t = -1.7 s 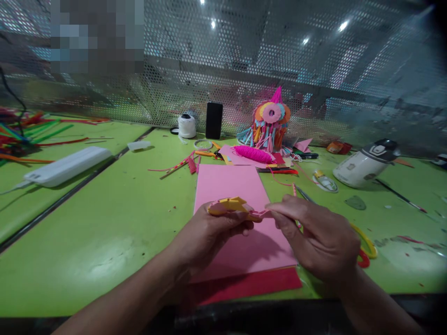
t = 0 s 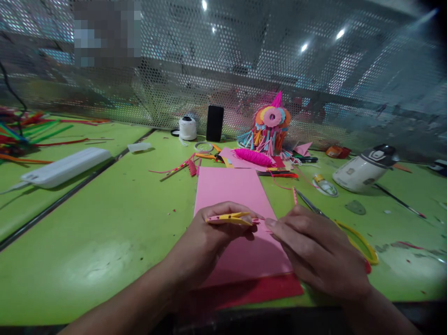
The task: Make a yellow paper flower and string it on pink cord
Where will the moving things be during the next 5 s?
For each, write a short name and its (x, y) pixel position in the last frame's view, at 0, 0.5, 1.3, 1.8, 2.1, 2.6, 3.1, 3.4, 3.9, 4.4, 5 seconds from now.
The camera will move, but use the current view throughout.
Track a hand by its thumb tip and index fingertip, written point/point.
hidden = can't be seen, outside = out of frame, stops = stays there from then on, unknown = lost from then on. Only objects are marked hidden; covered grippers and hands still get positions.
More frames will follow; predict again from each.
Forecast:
yellow and pink paper flower ring: (233, 219) (234, 220) (235, 208) (235, 207) (234, 205) (234, 208) (236, 205) (236, 206) (235, 207) (240, 212) (231, 213)
left hand: (256, 224)/(259, 220) (254, 223)/(258, 222) (249, 213)/(254, 215) (249, 213)/(250, 211) (247, 211)/(248, 210) (249, 214)/(249, 209) (251, 215)/(249, 214) (237, 194)/(246, 207) (236, 199)/(238, 192) (241, 204)/(243, 192) (236, 205)/(239, 194)
right hand: (281, 236)/(265, 230) (271, 228)/(259, 217) (264, 216)/(260, 223) (261, 214)/(261, 224) (261, 211)/(260, 223) (258, 218)/(264, 232) (263, 215)/(263, 224) (257, 212)/(257, 222) (248, 212)/(251, 224) (252, 213)/(244, 193) (273, 183)/(269, 184)

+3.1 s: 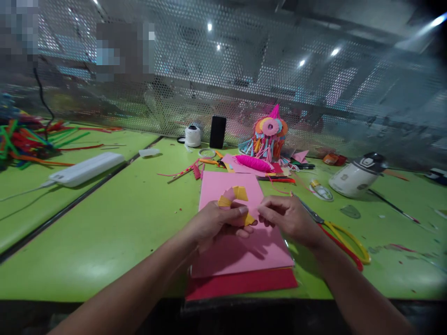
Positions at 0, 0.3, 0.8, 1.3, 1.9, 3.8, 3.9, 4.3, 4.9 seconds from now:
yellow and pink paper flower ring: (237, 205) (237, 206) (236, 207) (241, 211) (232, 213) stops
left hand: (250, 210)/(248, 210) (238, 192)/(246, 205) (237, 197)/(238, 192) (241, 201)/(243, 191) (237, 203)/(240, 194) unknown
right hand: (260, 210)/(261, 219) (255, 208)/(256, 218) (247, 208)/(250, 220) (251, 209)/(244, 193) (270, 185)/(267, 186) unknown

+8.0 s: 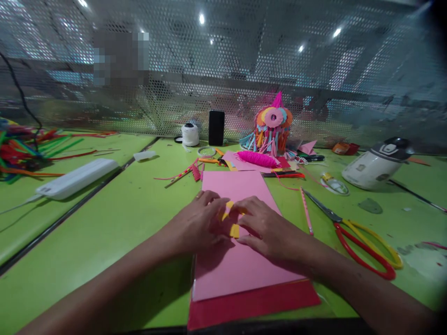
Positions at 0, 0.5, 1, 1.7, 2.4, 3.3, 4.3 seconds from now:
right hand: (240, 239)/(237, 233) (239, 237)/(238, 230) (239, 239)/(233, 227) (272, 202)/(271, 204) (286, 175)/(287, 182) (254, 211)/(255, 216) (250, 217)/(254, 215)

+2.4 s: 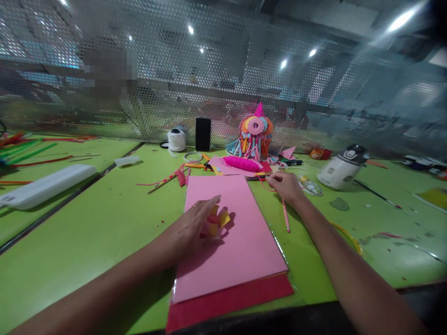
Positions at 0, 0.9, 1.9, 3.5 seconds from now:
spool of bright pink cord: (243, 164) (243, 164) (243, 164) (253, 164)
left hand: (220, 239)/(221, 199) (214, 244)/(214, 201) (220, 237)/(218, 201) (212, 219)/(210, 201)
right hand: (266, 178)/(267, 186) (236, 213)/(237, 218) (232, 219)/(236, 217) (271, 132)/(277, 131)

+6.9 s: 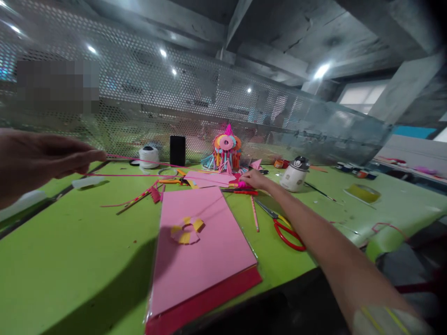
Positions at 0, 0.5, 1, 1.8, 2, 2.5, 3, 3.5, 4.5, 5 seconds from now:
length of pink cord: (143, 175) (132, 186) (160, 205) (196, 204) (196, 203) (193, 203) (194, 204) (190, 201) (197, 200) (149, 222)
scissors with red and yellow handles: (281, 225) (281, 225) (281, 225) (281, 225) (280, 223) (272, 224) (244, 205) (261, 216) (286, 226) (286, 226)
right hand: (238, 180)/(243, 185) (227, 187)/(229, 192) (223, 193)/(229, 196) (280, 214)/(279, 216) (292, 234)/(280, 216) (276, 238)/(266, 230) (237, 192)/(234, 210) (255, 218)/(257, 214) (206, 177)/(207, 181) (259, 171)/(257, 175)

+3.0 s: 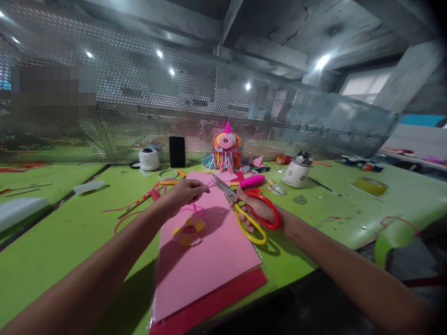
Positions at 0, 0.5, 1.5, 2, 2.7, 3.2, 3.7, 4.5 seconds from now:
length of pink cord: (194, 206) (190, 203) (196, 202) (150, 226) (177, 172) (199, 251) (207, 241) (207, 221)
scissors with red and yellow handles: (244, 206) (264, 215) (290, 226) stops
left hand: (209, 189)/(208, 194) (200, 177)/(199, 182) (209, 145)/(213, 149) unknown
right hand: (238, 191)/(236, 210) (258, 217)/(260, 213) (205, 178)/(206, 182) (259, 169)/(258, 173) (190, 202)/(183, 207) (236, 264)/(245, 274) (250, 266)/(257, 277) (236, 204)/(239, 210)

